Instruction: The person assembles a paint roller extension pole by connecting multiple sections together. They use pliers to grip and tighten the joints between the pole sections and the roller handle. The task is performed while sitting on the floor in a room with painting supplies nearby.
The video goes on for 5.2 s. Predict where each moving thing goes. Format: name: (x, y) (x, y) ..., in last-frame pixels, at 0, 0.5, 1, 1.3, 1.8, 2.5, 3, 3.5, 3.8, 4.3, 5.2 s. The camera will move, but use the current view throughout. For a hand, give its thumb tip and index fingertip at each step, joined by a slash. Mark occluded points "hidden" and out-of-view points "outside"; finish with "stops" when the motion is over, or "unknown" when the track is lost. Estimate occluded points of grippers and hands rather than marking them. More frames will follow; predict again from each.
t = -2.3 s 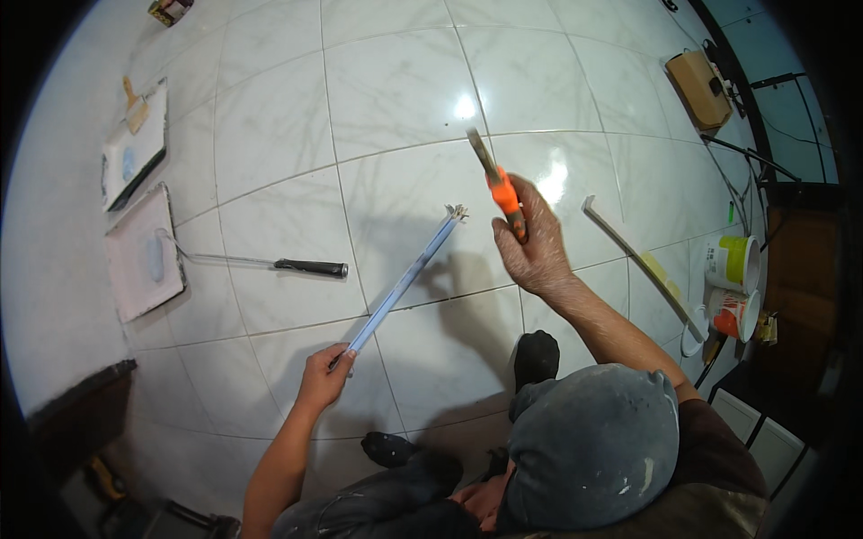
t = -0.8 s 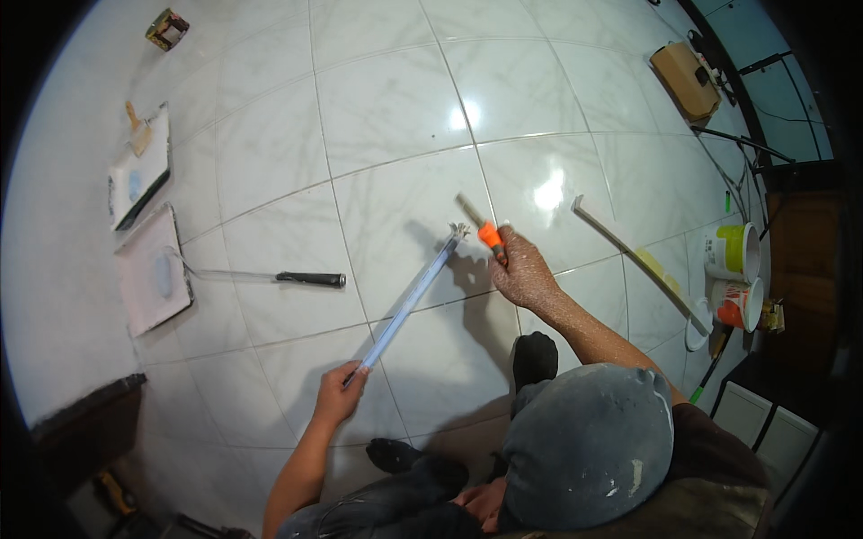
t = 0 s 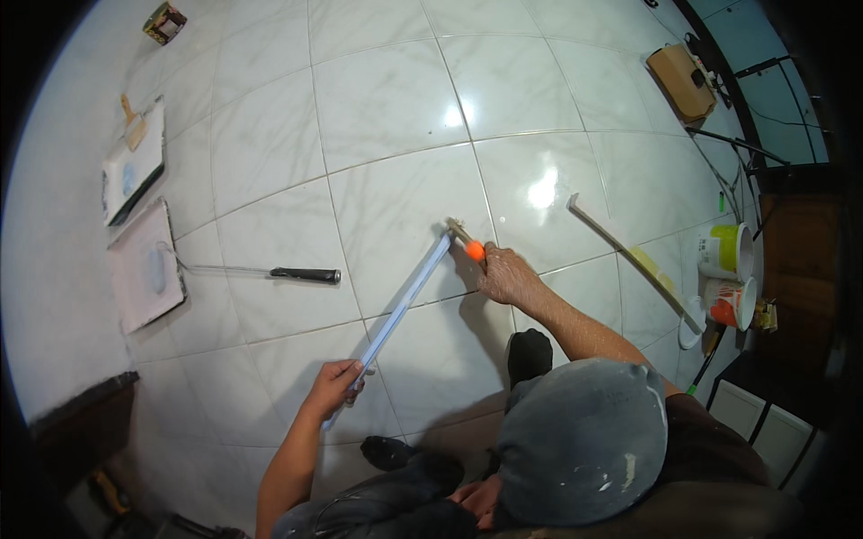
light blue extension pole: (388, 327) (396, 325) (370, 275) (370, 277) (377, 321) (387, 276) (376, 282) (483, 296) (476, 296) (376, 312) (481, 341)
orange-handled pliers: (472, 248) (503, 217) (494, 212) (496, 214) stops
black-handled paint roller: (249, 271) (249, 271) (249, 271) (249, 271) (249, 271) (241, 270) (247, 266) (237, 271) (234, 276) (235, 281) (216, 262)
left hand: (362, 364)/(369, 374) (361, 369)/(373, 383) (344, 369)/(364, 367) (345, 367)/(344, 355) (374, 386)/(372, 374) (313, 285)/(313, 259) (309, 283)/(312, 263) (306, 291)/(311, 268) (308, 302)/(311, 282) (309, 301)/(303, 293) (312, 291)/(309, 289)
right hand: (486, 264)/(489, 249) (498, 244)/(515, 231) (476, 215)/(489, 188) (437, 186)/(393, 132) (407, 293)/(349, 236) (397, 286)/(404, 272) (390, 295)/(394, 283) (392, 300)/(387, 275) (392, 305)/(387, 286) (375, 317)/(383, 311) (372, 321)/(405, 327)

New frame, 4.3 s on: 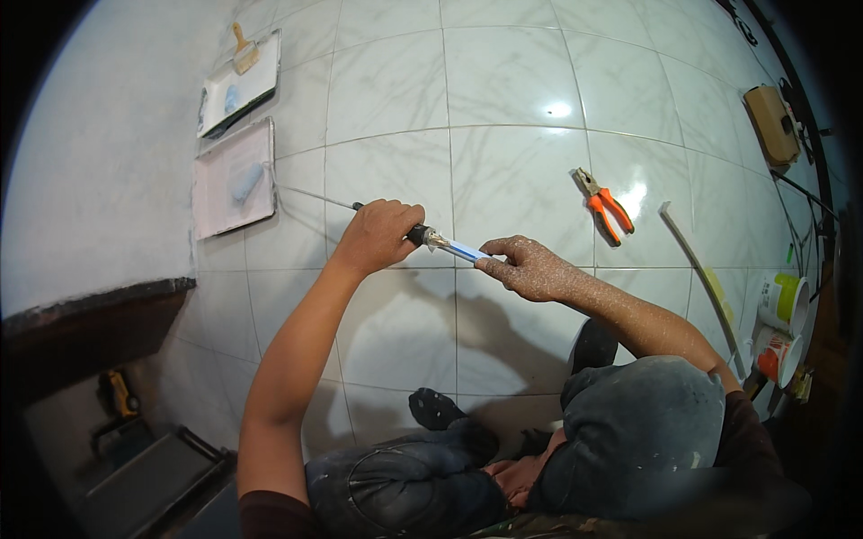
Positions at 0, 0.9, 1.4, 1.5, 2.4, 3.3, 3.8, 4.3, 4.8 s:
light blue extension pole: (479, 257) (574, 303) (492, 243) (492, 233) (621, 262) (624, 269) (641, 261) (525, 260) (629, 318)
black-handled paint roller: (337, 203) (324, 180) (318, 165) (314, 164) (309, 174) (331, 195) (315, 209) (316, 214) (291, 203)
left hand: (413, 235)/(411, 225) (421, 224)/(420, 221) (424, 209)/(419, 209) (426, 197)/(413, 200) (411, 223)/(431, 207) (438, 215)/(452, 197) (456, 245)/(444, 226) (452, 228)/(446, 231) (433, 237)/(431, 234)
right hand: (479, 261)/(483, 260) (481, 259)/(506, 275) (496, 261)/(523, 257) (500, 256)/(527, 249) (535, 279)/(549, 251) (559, 276)/(567, 246) (593, 275)/(564, 229) (549, 289)/(573, 265) (519, 295)/(540, 295)

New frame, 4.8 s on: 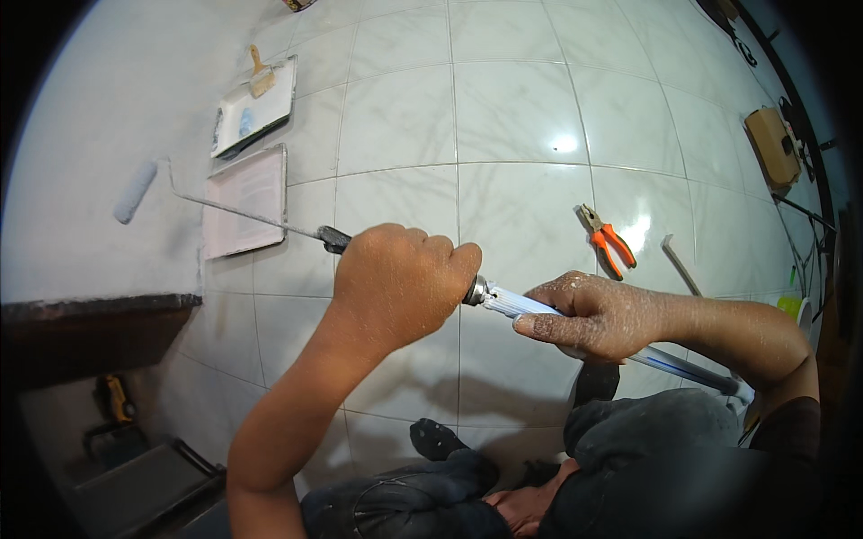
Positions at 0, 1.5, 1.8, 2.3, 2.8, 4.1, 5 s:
light blue extension pole: (627, 350) (691, 271) (679, 352) (557, 248) (599, 273) (520, 279) (500, 281)
black-handled paint roller: (303, 233) (205, 214) (205, 198) (213, 214) (305, 201) (371, 205) (371, 205)
left hand: (440, 272)/(437, 270) (411, 258)/(400, 238) (429, 230)/(414, 237) (388, 221)/(381, 209) (396, 214)/(395, 209) (504, 303)/(493, 299) (500, 298)/(483, 311)
right hand: (520, 329)/(541, 329) (520, 288)/(544, 257) (532, 271)/(536, 304) (551, 285)/(565, 262) (586, 278)/(597, 260) (597, 276)/(624, 246) (602, 253)/(625, 233)

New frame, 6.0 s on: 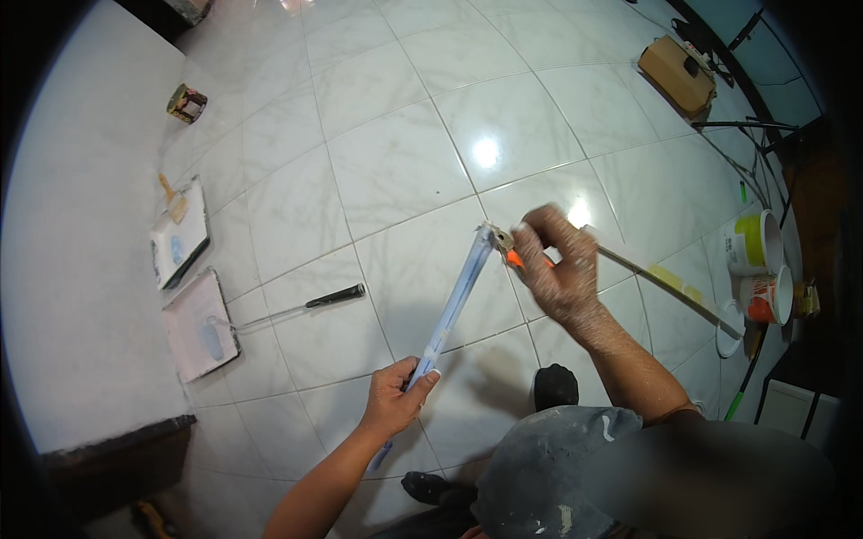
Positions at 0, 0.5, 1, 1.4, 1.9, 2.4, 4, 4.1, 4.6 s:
light blue extension pole: (437, 342) (443, 324) (418, 354) (424, 333) (423, 347) (416, 363) (401, 343) (400, 348) (397, 349)
orange-handled pliers: (512, 252) (515, 251) (517, 250) (491, 251) (487, 254) (475, 283) (426, 281) (439, 292) (443, 263)
left hand: (435, 372)/(431, 386) (428, 364)/(427, 361) (412, 347)/(421, 370) (412, 352)/(407, 368) (415, 349)/(414, 376) (415, 344)/(414, 375) (392, 361)/(388, 387) (396, 359)/(390, 384) (397, 361)/(388, 379)
right hand: (503, 238)/(512, 236) (496, 244)/(499, 219) (515, 277)/(536, 243) (497, 277)/(501, 259) (472, 276)/(483, 261) (480, 297)/(491, 289) (434, 296)/(447, 278) (442, 302)/(455, 288) (443, 283)/(457, 270)

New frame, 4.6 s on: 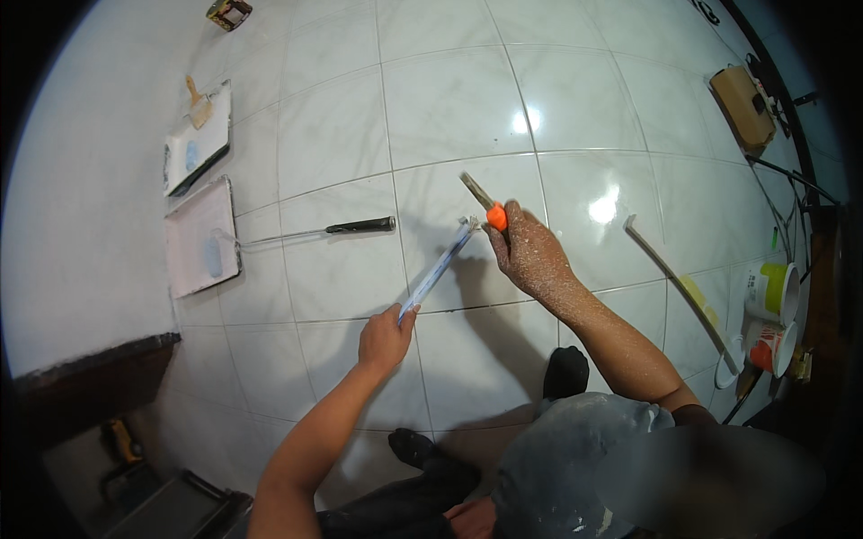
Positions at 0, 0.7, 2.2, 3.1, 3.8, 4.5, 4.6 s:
light blue extension pole: (418, 294) (414, 300) (406, 322) (476, 326) (527, 280) (435, 238) (419, 250)
orange-handled pliers: (494, 213) (500, 231) (529, 253) (572, 234) stops
left hand: (416, 307)/(400, 324) (411, 314)/(399, 313) (397, 340)/(416, 301) (443, 352)/(447, 357) (491, 353)/(494, 333) (378, 246)/(382, 230) (377, 259)/(379, 243)
right hand: (490, 234)/(507, 224) (497, 254)/(510, 236) (525, 266)/(542, 254) (521, 309)/(521, 232) (503, 298)/(507, 235) (444, 254)/(455, 246) (431, 266)/(441, 258)

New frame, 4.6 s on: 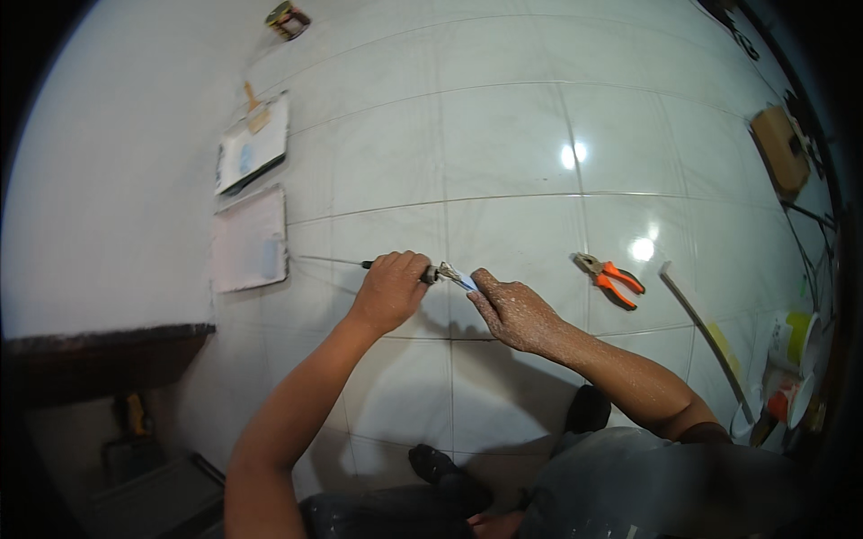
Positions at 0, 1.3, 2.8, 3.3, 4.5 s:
light blue extension pole: (464, 280) (607, 347) (493, 327) (494, 328) (478, 348)
orange-handled pliers: (605, 276) (605, 276) (606, 274) (551, 287) (562, 279)
black-handled paint roller: (344, 261) (325, 286) (376, 283) stops
left hand: (422, 284)/(425, 269) (410, 302)/(406, 297) (482, 353)/(471, 355) (482, 354)/(470, 355) (482, 348)/(470, 365)
right hand: (473, 297)/(483, 289) (470, 326)/(477, 309) (609, 295)/(622, 266) (559, 307)/(570, 290) (561, 290)/(564, 297)

